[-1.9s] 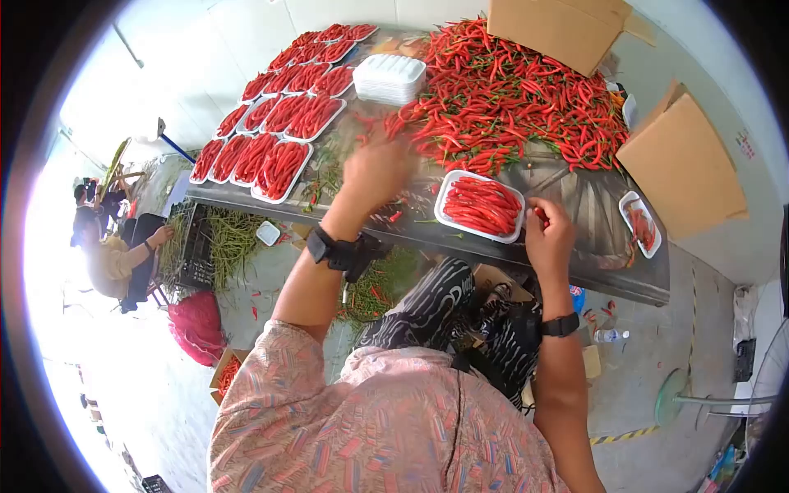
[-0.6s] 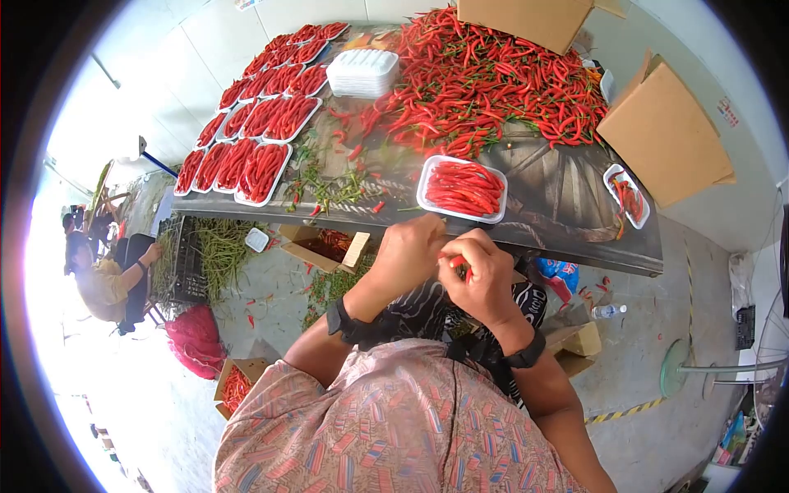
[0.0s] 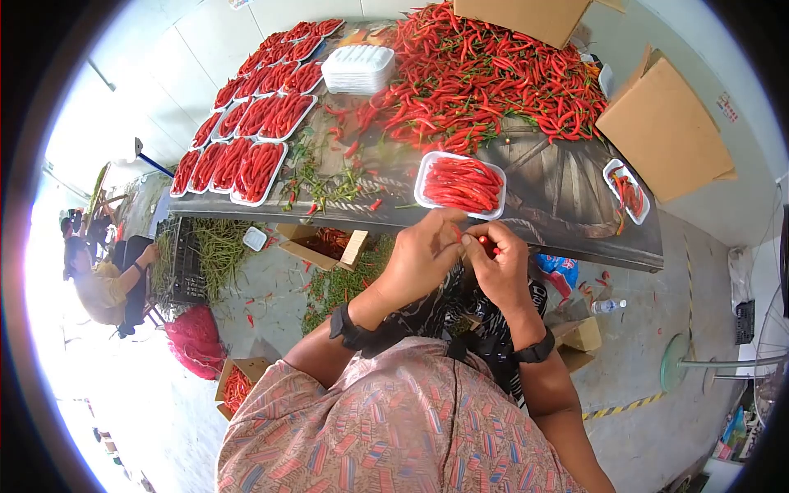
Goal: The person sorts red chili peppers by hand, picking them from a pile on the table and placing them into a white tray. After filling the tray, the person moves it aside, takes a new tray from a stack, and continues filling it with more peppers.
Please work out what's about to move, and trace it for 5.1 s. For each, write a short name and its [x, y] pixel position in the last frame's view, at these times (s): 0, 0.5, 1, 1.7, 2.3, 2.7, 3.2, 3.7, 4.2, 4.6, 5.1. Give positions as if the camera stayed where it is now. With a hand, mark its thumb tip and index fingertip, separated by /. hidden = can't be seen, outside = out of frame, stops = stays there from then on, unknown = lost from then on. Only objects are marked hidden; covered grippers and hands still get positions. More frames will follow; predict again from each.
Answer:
handful of red chili peppers: [488, 243] [492, 238] [494, 210] [492, 210] [501, 243] [494, 235] [493, 248] [491, 273] [498, 249] outside hidden
red chili pepper: [457, 234] [462, 220] [458, 201] [460, 199] hidden hidden hidden hidden hidden hidden hidden
left hand: [460, 244]/[460, 228] [460, 223]/[464, 215] [444, 207]/[450, 191] [436, 202]/[442, 188] [353, 162]/[356, 157] [445, 227]/[449, 217] [449, 247]/[453, 236] [458, 245]/[457, 232] [408, 194]/[407, 180] [399, 182]/[395, 167] [405, 185]/[400, 176]
right hand: [465, 242]/[468, 239] [475, 230]/[480, 224] [485, 205]/[488, 198] [482, 204]/[483, 196] [488, 231]/[489, 225] [466, 229]/[461, 227] [466, 239]/[473, 238] [507, 232]/[469, 232] [506, 224]/[494, 222] outside [507, 138]/[506, 128]

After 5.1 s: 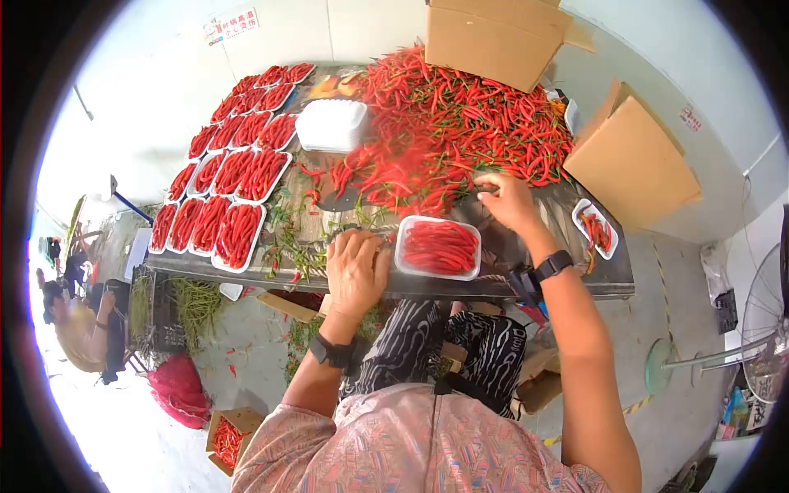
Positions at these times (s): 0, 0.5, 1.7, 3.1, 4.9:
red chili pepper: hidden hidden [422, 291] [438, 242] hidden
left hand: [386, 253]/[381, 245] [384, 252]/[378, 246] [412, 277]/[420, 280] [421, 243]/[424, 237] [425, 239]/[432, 236]
right hand: [480, 195]/[478, 185] [472, 196]/[477, 195] [434, 316]/[436, 312] [474, 276]/[473, 273] [474, 278]/[473, 274]

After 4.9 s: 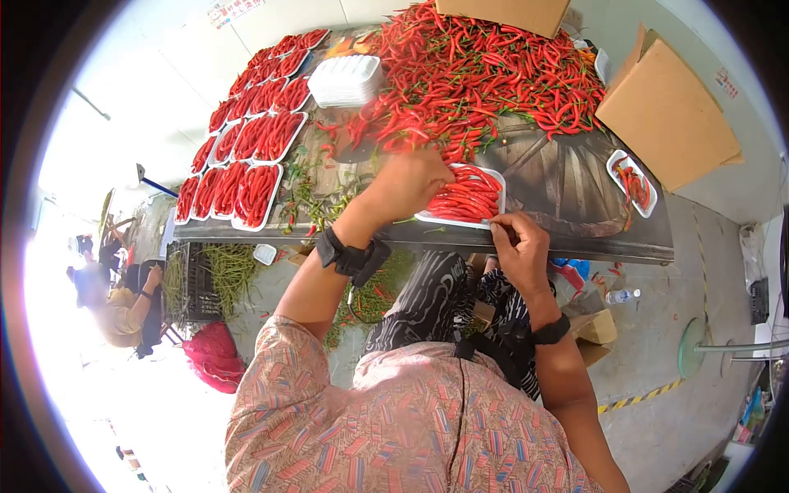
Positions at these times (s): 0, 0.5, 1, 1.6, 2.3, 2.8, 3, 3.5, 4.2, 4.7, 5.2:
left hand: [441, 184]/[448, 181] [434, 169]/[435, 159] [453, 197]/[442, 197] [451, 204]/[454, 195] [437, 193]/[441, 181] [438, 191]/[454, 173] [438, 190]/[452, 173] [436, 184]/[446, 182] [437, 187]/[450, 182] stops
right hand: [496, 227]/[495, 223] [496, 227]/[496, 223] [496, 226]/[497, 216] [513, 212]/[511, 203] [483, 187]/[479, 182] [483, 197]/[481, 186] [486, 193]/[484, 185] [492, 185]/[490, 180] [492, 194]/[492, 188] [484, 186]/[483, 182] [483, 184]/[482, 180]

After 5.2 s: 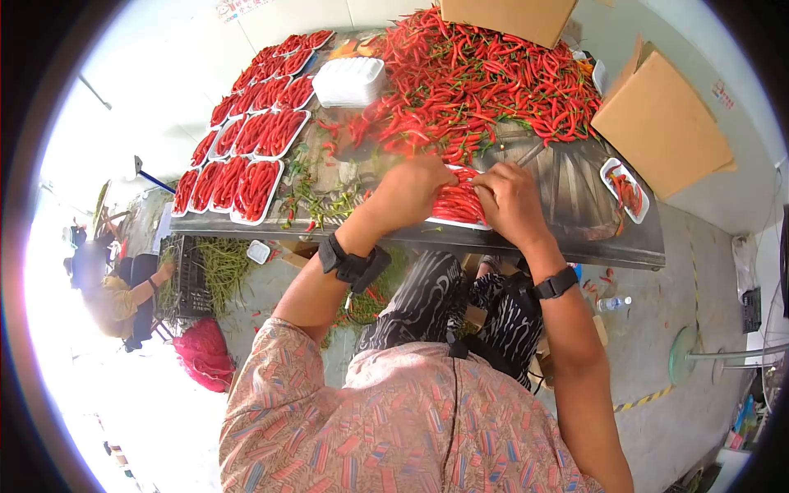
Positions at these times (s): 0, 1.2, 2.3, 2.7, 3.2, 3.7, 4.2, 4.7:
red chili pepper: hidden hidden [429, 245] [446, 221] [442, 173] [448, 175] hidden hidden
left hand: [436, 189]/[452, 182] [394, 148]/[385, 147] [405, 252]/[411, 235] [433, 224]/[435, 216] [428, 174]/[432, 167] [425, 180]/[432, 176] [405, 155]/[412, 148] [400, 151]/[397, 138]
right hand: [481, 186]/[480, 182] [514, 192]/[514, 188] [445, 248]/[449, 244] [460, 221]/[461, 211] [488, 199]/[490, 181] [485, 199]/[488, 182] [488, 201]/[490, 183] [490, 200]/[493, 186]

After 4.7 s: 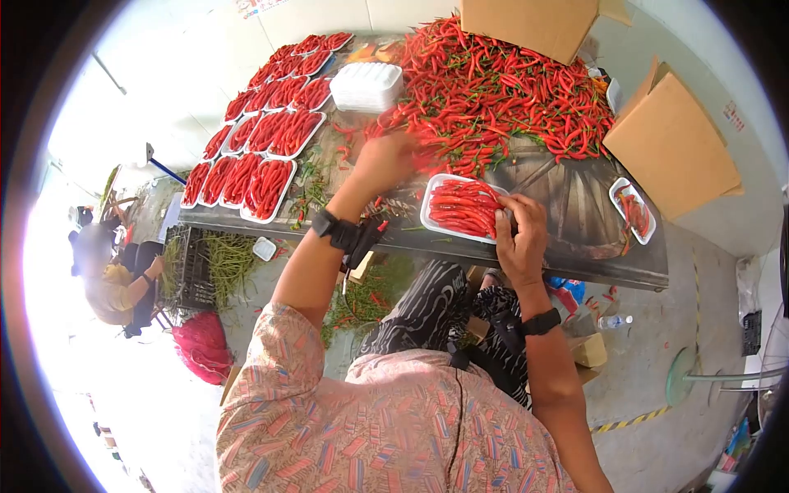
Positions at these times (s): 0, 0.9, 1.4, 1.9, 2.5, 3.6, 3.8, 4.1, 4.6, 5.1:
red chili pepper: hidden [426, 248] [411, 242] [464, 253] [470, 193] hidden hidden hidden hidden hidden
left hand: [413, 160]/[411, 147] [429, 253]/[428, 245] [420, 248]/[422, 242] [458, 258]/[454, 253] [455, 199]/[458, 188] [434, 181]/[441, 170] [406, 159]/[414, 151] [417, 163]/[421, 157] [424, 203]/[431, 203] [434, 221]/[445, 219]
right hand: [500, 214]/[504, 201] [447, 252]/[447, 248] [449, 282]/[447, 274] [475, 261]/[474, 252] [505, 198]/[506, 192] [501, 193]/[503, 191] [510, 205]/[510, 201] [505, 224]/[507, 221] [458, 232]/[460, 221] [461, 243]/[463, 236]

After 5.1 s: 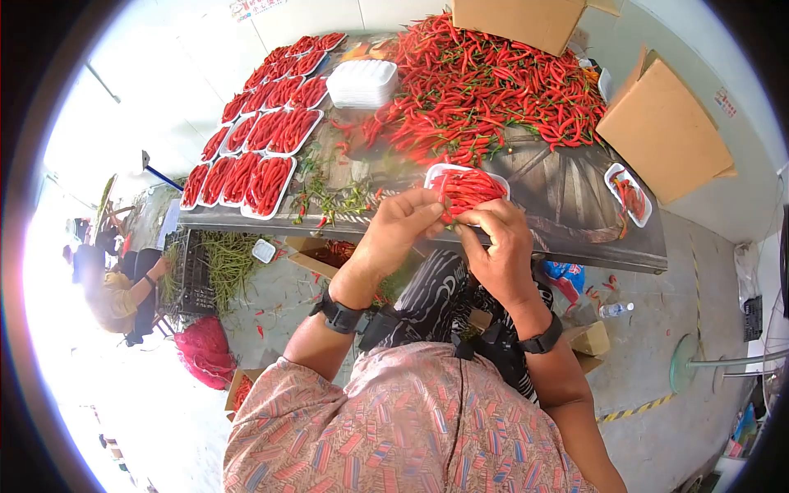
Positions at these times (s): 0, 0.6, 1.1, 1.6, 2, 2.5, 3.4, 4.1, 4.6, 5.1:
red chili pepper: [445, 210] [416, 164] [457, 170] hidden hidden hidden hidden hidden hidden hidden
left hand: [435, 206]/[446, 204] [415, 178]/[419, 164] [448, 166]/[451, 163] [450, 171]/[455, 165] [452, 172]/[455, 170] [454, 174]/[458, 172] [457, 177]/[469, 171] [447, 165]/[455, 161] [414, 143]/[410, 139] [418, 180]/[418, 175]
right hand: [463, 226]/[465, 219] [456, 245]/[459, 244] [503, 209]/[509, 207] [492, 194]/[499, 182] [481, 196]/[490, 176] [478, 196]/[487, 173] [477, 201]/[484, 176] [472, 205]/[483, 175] [486, 198]/[499, 174] [473, 197]/[476, 181]

